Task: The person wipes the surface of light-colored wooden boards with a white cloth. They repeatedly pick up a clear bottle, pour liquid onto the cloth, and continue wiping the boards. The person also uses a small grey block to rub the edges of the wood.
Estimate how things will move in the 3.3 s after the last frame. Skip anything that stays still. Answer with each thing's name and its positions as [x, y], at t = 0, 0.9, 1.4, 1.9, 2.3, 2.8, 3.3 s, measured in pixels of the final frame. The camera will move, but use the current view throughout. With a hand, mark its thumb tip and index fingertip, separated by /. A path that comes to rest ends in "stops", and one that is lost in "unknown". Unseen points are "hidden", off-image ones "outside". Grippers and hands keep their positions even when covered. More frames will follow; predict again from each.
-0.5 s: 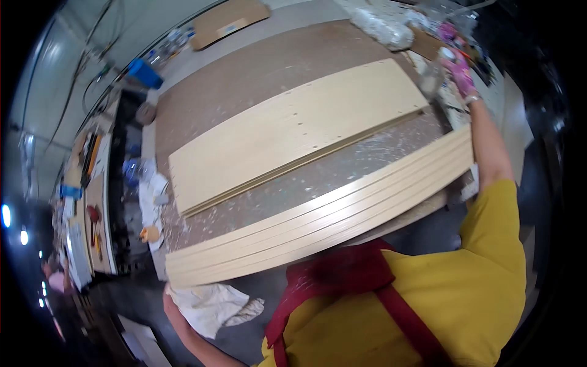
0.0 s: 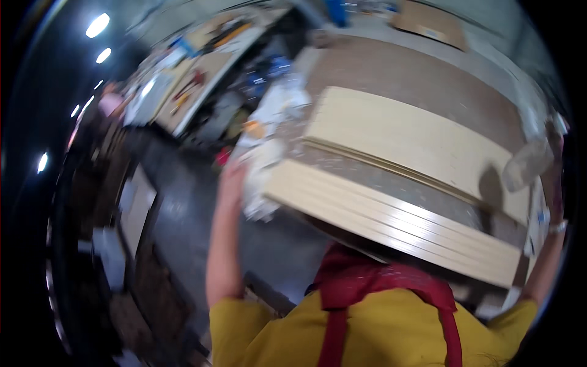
white cloth: [260, 179] [307, 142] [327, 121] [323, 133] [330, 141] stops
clear bottle with white cap: [528, 162] [425, 134] [398, 116] [386, 132] [385, 132] [389, 110] [384, 98]
left hand: [248, 163]/[253, 155] [296, 132]/[303, 132] [305, 103]/[308, 102] [314, 136]/[311, 117] [320, 117]/[328, 122] [322, 131]/[315, 107] [319, 131]/[320, 126]
right hand: [556, 134]/[554, 117] [444, 123]/[435, 122] [395, 130]/[398, 102] [380, 143]/[383, 122] [387, 144]/[386, 121] [393, 112]/[379, 103] [386, 98]/[372, 89]

